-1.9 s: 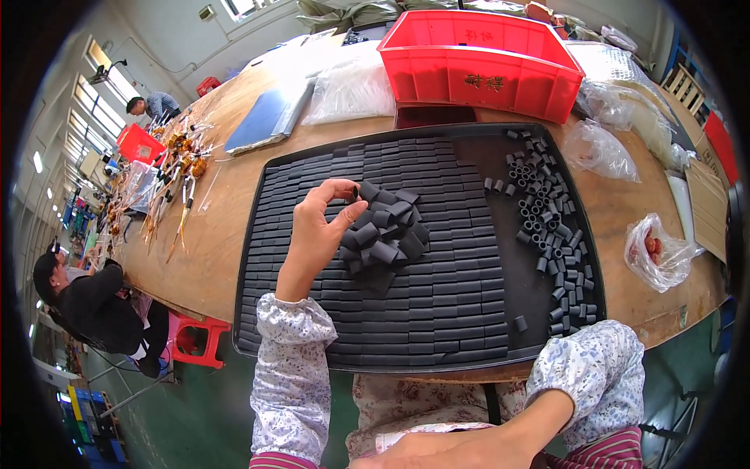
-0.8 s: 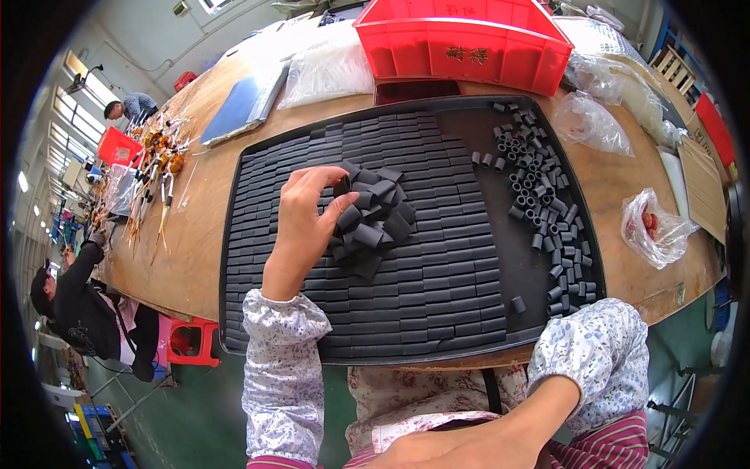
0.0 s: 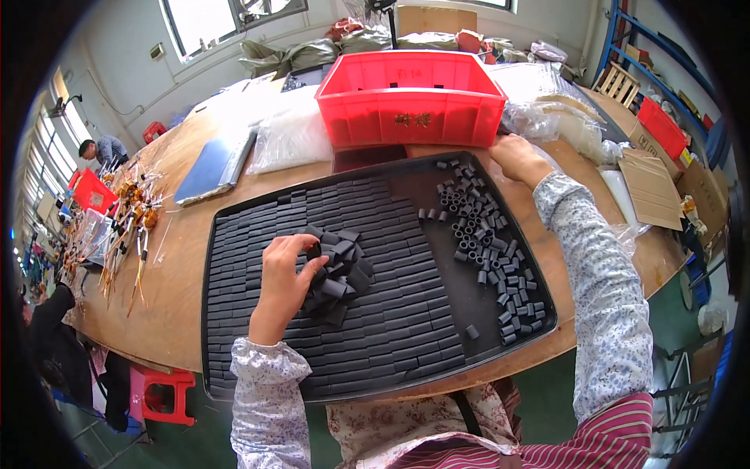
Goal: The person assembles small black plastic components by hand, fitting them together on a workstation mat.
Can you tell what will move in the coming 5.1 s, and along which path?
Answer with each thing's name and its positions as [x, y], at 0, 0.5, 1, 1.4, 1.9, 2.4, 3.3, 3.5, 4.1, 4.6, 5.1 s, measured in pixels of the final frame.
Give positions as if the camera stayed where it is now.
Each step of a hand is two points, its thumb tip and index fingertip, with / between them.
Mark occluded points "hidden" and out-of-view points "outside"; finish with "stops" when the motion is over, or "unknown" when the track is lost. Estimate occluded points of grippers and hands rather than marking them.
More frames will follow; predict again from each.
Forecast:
clear plastic bag with fruit scraps: [530, 162] [512, 145] [503, 163] stops
round red fruit: hidden hidden hidden hidden hidden [592, 234] [601, 214] [596, 227] outside hidden hidden
flat black sleeve: [313, 250] [315, 249] [318, 252] [308, 261] [314, 257] [311, 256] [311, 254] [320, 258] [340, 255] [348, 256] [348, 255]
left hand: [323, 258]/[314, 241] [327, 257]/[317, 242] [328, 260]/[321, 245] [326, 263]/[319, 247] [326, 264]/[318, 248] [319, 262]/[312, 248] [323, 263]/[316, 247] [328, 266]/[322, 249] [347, 266]/[341, 248] [356, 269]/[352, 252] [354, 268]/[350, 251]
right hand: [496, 160]/[495, 155] [515, 162]/[509, 159] [513, 202]/[499, 188] [480, 274]/[475, 261] [602, 231]/[607, 215] [599, 230]/[601, 219] [608, 216]/[607, 211] [615, 232]/[592, 210] [487, 466]/[427, 419] outside [435, 202]/[434, 196]

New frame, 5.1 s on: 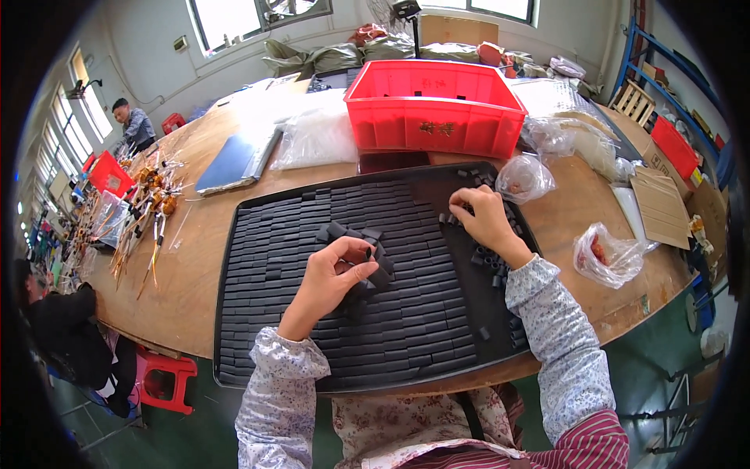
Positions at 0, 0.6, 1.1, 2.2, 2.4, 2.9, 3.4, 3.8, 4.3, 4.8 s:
flat black sleeve: [369, 252] [383, 265] [394, 273] [383, 221] [426, 183] hidden hidden hidden hidden hidden
small dark gray tube: [443, 218] [442, 222] [399, 265] hidden hidden hidden hidden hidden hidden hidden
flat black sleeve: hidden hidden hidden hidden hidden hidden hidden [312, 238] [321, 225] [388, 270]
left hand: [374, 265]/[371, 248] [385, 277]/[384, 264] [397, 287]/[395, 276] [380, 231]/[390, 211] [422, 193]/[430, 179] [414, 196]/[416, 189] [318, 239]/[313, 221] [320, 240]/[319, 229] [318, 234]/[313, 231] [394, 279]/[382, 277]
right hand: [454, 207]/[453, 201] [447, 225]/[452, 218] [406, 273]/[408, 261] [390, 344]/[367, 336] [385, 344]/[365, 332] [384, 344]/[366, 328] [389, 344]/[378, 339] [393, 337]/[380, 332] [462, 224]/[447, 209] [450, 223]/[444, 205]

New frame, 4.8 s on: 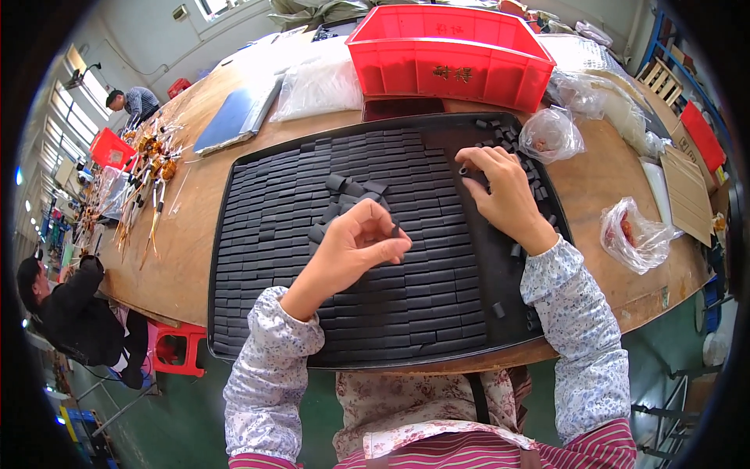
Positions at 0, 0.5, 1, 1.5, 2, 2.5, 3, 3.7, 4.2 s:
flat black sleeve: [395, 232] [410, 248] [408, 239] [388, 177] [437, 141] hidden hidden hidden hidden
small dark gray tube: [464, 171] [410, 232] hidden hidden hidden hidden hidden hidden hidden
flat black sleeve: hidden hidden hidden hidden hidden hidden [326, 185] [382, 224] [412, 243]
small dark gray tube: hidden hidden hidden hidden hidden hidden hidden [493, 191] [451, 193]
left hand: [401, 243]/[389, 239] [415, 260]/[412, 249] [411, 248]/[415, 242] [389, 181]/[403, 164] [436, 142]/[441, 137] [381, 151]/[388, 133] [333, 188]/[332, 178] [389, 226]/[379, 229] [417, 256]/[416, 243]
right hand: [469, 181]/[464, 160] [419, 234]/[414, 224] [418, 237]/[421, 226] [413, 263]/[404, 250] [403, 288]/[390, 274] [402, 289]/[390, 278] [401, 286]/[379, 274] [487, 193]/[492, 187] [465, 198]/[462, 187]

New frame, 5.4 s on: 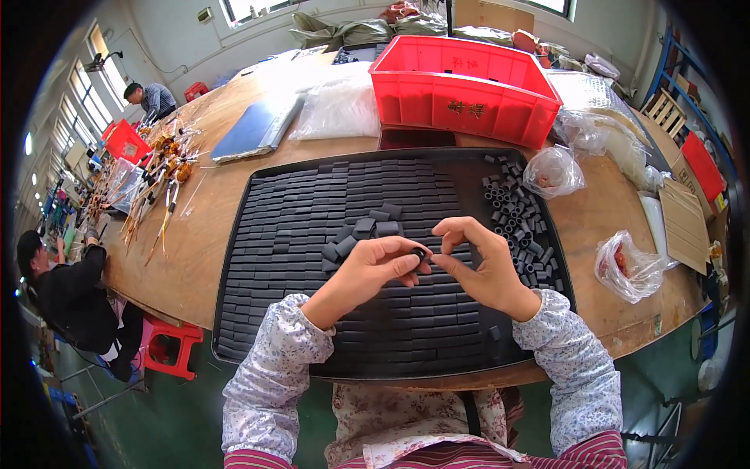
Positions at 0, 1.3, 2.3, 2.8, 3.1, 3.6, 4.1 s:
flat black sleeve: hidden hidden [342, 231] [393, 263] [437, 296] [438, 300] [436, 293]
small dark gray tube: [495, 333] [495, 333] [495, 333] [495, 333] [494, 333] [455, 299] hidden
left hand: [416, 260]/[426, 253] [431, 167]/[450, 159] [362, 235]/[362, 213] [400, 274]/[386, 277] [436, 314]/[436, 295] [440, 315]/[439, 302] [438, 308]/[442, 296]
right hand: [439, 258]/[437, 235] [427, 280]/[415, 266] [453, 242]/[458, 226] [489, 317]/[495, 298] [497, 338]/[498, 317] [467, 304]/[470, 284] [445, 301]/[444, 285]

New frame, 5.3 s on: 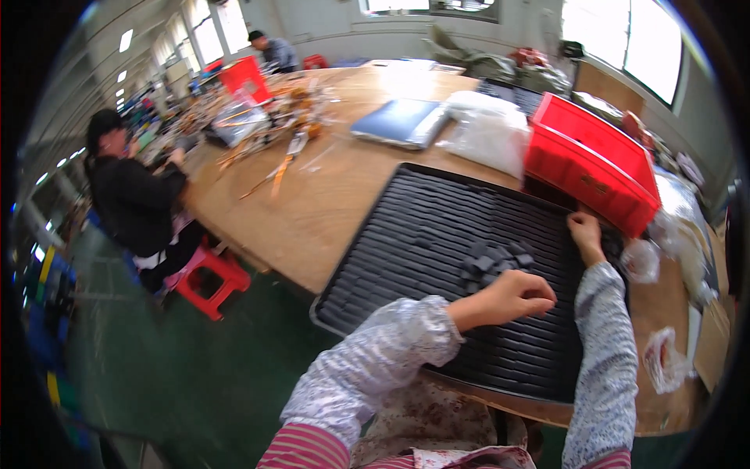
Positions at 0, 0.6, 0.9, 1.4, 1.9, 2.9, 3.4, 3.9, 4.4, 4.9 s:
flat black sleeve: hidden hidden [506, 259] [518, 254] [541, 295] [538, 292] [537, 307] [531, 321] [537, 313] [569, 396]
small dark gray tube: hidden hidden hidden hidden hidden hidden [573, 293] [545, 311] hidden hidden
left hand: [548, 305]/[549, 302] [499, 252]/[491, 243] [512, 273]/[506, 258] [520, 268]/[514, 256] [531, 309]/[527, 300] [536, 307]/[540, 290] [534, 322]/[539, 309] [532, 330]/[534, 320] [536, 321]/[537, 313] [562, 403]/[575, 390]
right hand: [566, 219]/[565, 217] [562, 284]/[562, 268] [548, 302]/[547, 292] [543, 310]/[542, 296] [549, 305]/[553, 282] [586, 312]/[585, 297] [572, 302]/[580, 282] [547, 315]/[551, 294] [546, 319]/[553, 301] [597, 267]/[602, 260]

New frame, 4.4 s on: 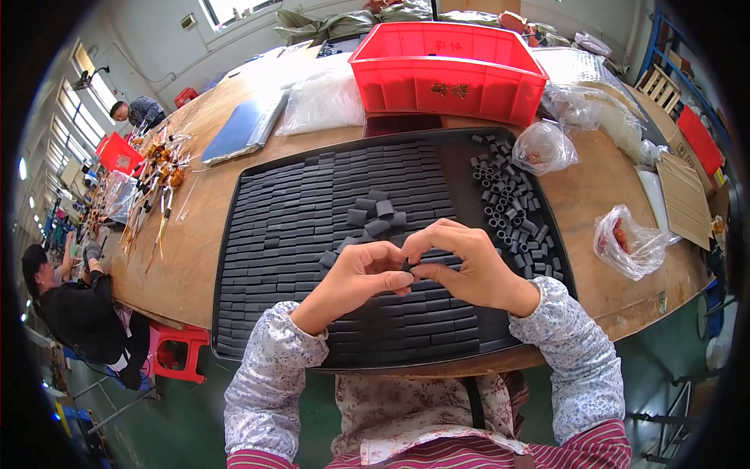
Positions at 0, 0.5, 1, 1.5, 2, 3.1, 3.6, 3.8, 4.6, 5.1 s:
flat black sleeve: [407, 267] [509, 335] [493, 335] stops
flat black sleeve: hidden hidden [353, 274] [347, 267] [417, 235] [446, 273] [414, 259] hidden hidden hidden
small dark gray tube: hidden hidden hidden hidden [492, 258] [450, 261] hidden hidden hidden hidden
flat black sleeve: hidden hidden hidden hidden hidden hidden hidden hidden [362, 264] [391, 284]
left hand: [409, 276]/[414, 264] [500, 347]/[509, 329] [489, 341]/[502, 319] [355, 283]/[356, 259] [419, 244]/[415, 238] [453, 285]/[443, 275] [415, 245]/[420, 240] [360, 233]/[354, 230] [366, 274]/[360, 257] [390, 294]/[381, 285]
right hand: [420, 270]/[411, 250] [466, 183]/[469, 171] [460, 204]/[459, 193] [452, 219]/[450, 208] [502, 269]/[487, 251] [458, 263]/[457, 254] [472, 281]/[474, 272] [495, 305]/[495, 295] [470, 229]/[463, 221] [478, 208]/[477, 199]

